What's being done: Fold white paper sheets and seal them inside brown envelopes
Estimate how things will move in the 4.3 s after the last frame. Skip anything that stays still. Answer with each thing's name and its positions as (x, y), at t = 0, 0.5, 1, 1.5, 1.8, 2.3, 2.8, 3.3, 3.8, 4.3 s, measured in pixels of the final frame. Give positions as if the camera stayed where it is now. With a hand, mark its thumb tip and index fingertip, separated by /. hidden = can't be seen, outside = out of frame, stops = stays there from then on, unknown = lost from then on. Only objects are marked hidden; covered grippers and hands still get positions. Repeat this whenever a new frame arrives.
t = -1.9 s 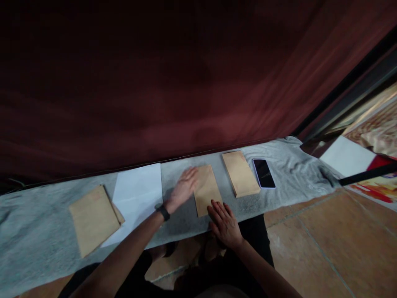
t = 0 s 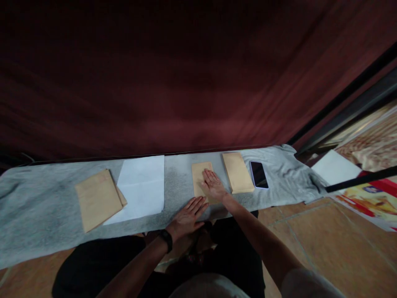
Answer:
brown envelope: (204, 181) (204, 181) (204, 181) (204, 181) (204, 181) (204, 181) (204, 181) (204, 181) (206, 181) (199, 174)
left hand: (203, 223)/(209, 205) (204, 222)/(209, 205) (213, 195)/(216, 184) (213, 178)/(215, 168) (213, 198)/(216, 188) (209, 222)/(209, 205) (206, 225)/(204, 207) (207, 218)/(209, 205) (204, 207)/(210, 202) (203, 184)/(203, 185)
right hand: (204, 184)/(203, 173) (209, 215)/(208, 199) (212, 221)/(210, 205) (213, 219)/(209, 205) (215, 219)/(210, 206) (215, 217)/(213, 205) (215, 216)/(215, 202) (212, 214)/(210, 202) (219, 202)/(217, 194) (223, 192)/(218, 189)

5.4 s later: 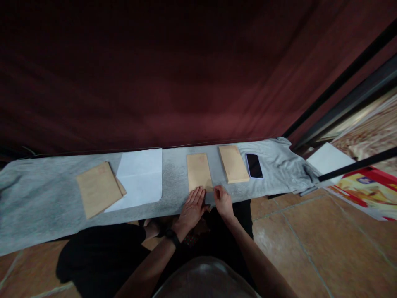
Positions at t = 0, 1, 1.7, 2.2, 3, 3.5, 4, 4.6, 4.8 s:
left hand: (204, 206)/(205, 192) (204, 198)/(205, 187) (207, 164)/(206, 155) (207, 175)/(208, 166) (209, 207)/(207, 189) (203, 208)/(207, 191) (206, 213)/(202, 192) (200, 210)/(195, 192) (199, 210)/(193, 191)
right hand: (213, 191)/(211, 190) (207, 203)/(206, 192) (208, 202)/(206, 190) (208, 202)/(206, 190) (209, 204)/(206, 191) (204, 203)/(204, 191) (210, 202)/(209, 191) stops

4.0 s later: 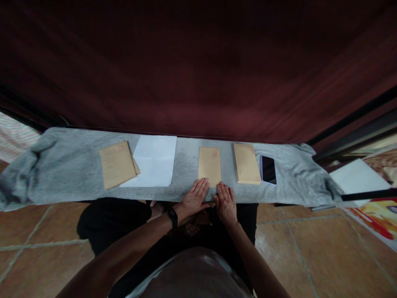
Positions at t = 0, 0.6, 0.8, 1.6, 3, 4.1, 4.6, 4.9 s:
brown envelope: (210, 166) (210, 166) (210, 166) (210, 166) (219, 174) (248, 163) stops
left hand: (211, 206)/(210, 185) (205, 203)/(203, 184) (205, 202)/(202, 183) (207, 201)/(208, 186) (220, 190)/(214, 183) (202, 198)/(203, 195) (168, 185)/(157, 177) unknown
right hand: (217, 197)/(218, 185) (212, 197)/(214, 185) (215, 197)/(216, 185) (211, 196)/(211, 184) (223, 190)/(223, 195) (248, 176)/(248, 182) (244, 183)/(243, 186) (241, 185)/(240, 186)

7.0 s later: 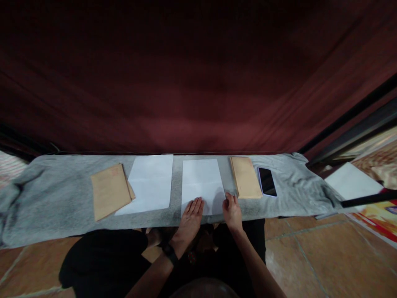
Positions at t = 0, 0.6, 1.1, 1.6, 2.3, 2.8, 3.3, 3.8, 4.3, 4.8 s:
white paper sheet: (203, 186) (202, 185) (202, 185) (202, 185) (202, 185) (202, 185) (202, 185) (202, 185) (202, 186) (202, 205)
left hand: (193, 216)/(204, 202) (194, 215)/(202, 203) (205, 196)/(203, 185) (193, 196)/(186, 186) (198, 170)/(194, 162) (192, 168)/(186, 161) (188, 176)/(183, 168) (195, 214)/(194, 199) (184, 214)/(194, 204) (180, 229)/(184, 225)
right hand: (225, 201)/(224, 193) (207, 198)/(205, 188) (204, 199)/(200, 186) (215, 198)/(219, 186) (204, 170)/(205, 162) (208, 171)/(211, 163) (214, 187)/(218, 177) (212, 212)/(213, 198) (218, 217)/(217, 203) (226, 223)/(221, 222)

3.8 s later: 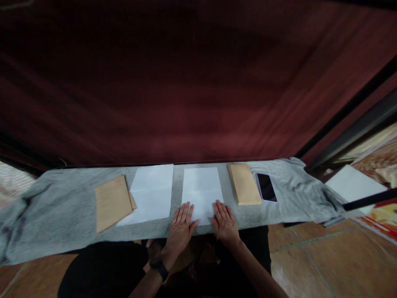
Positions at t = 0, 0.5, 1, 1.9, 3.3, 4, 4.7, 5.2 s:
white paper sheet: (202, 194) (202, 194) (201, 212) (202, 200) (201, 196) stops
left hand: (196, 222)/(194, 208) (185, 223)/(195, 212) (180, 238)/(184, 234) (183, 203)/(183, 209) (183, 197)/(181, 199) (193, 198)/(192, 190) (194, 196)/(189, 186) (193, 197)/(188, 187)
right hand: (212, 220)/(213, 205) (218, 225)/(217, 210) (226, 230)/(222, 229) (223, 196)/(222, 203) (221, 194)/(223, 193) (205, 204)/(205, 192) (206, 203)/(208, 191) (199, 195)/(200, 185)

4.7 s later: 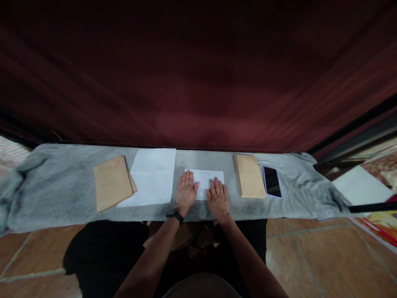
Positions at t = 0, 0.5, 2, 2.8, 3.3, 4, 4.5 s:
white paper sheet: (203, 185) (203, 185) (203, 185) (203, 185) (203, 185) (204, 186) (214, 182)
left hand: (197, 184)/(192, 173) (195, 185)/(191, 174) (198, 185)/(194, 174) (197, 185)/(195, 175) (191, 190)/(187, 179) (188, 194)/(187, 183) (193, 195)/(194, 183)
right hand: (208, 192)/(211, 181) (202, 183)/(204, 173) (215, 182)/(220, 173) (212, 188)/(216, 178) (223, 195)/(227, 184) (223, 191)/(224, 186) (224, 198)/(223, 198)

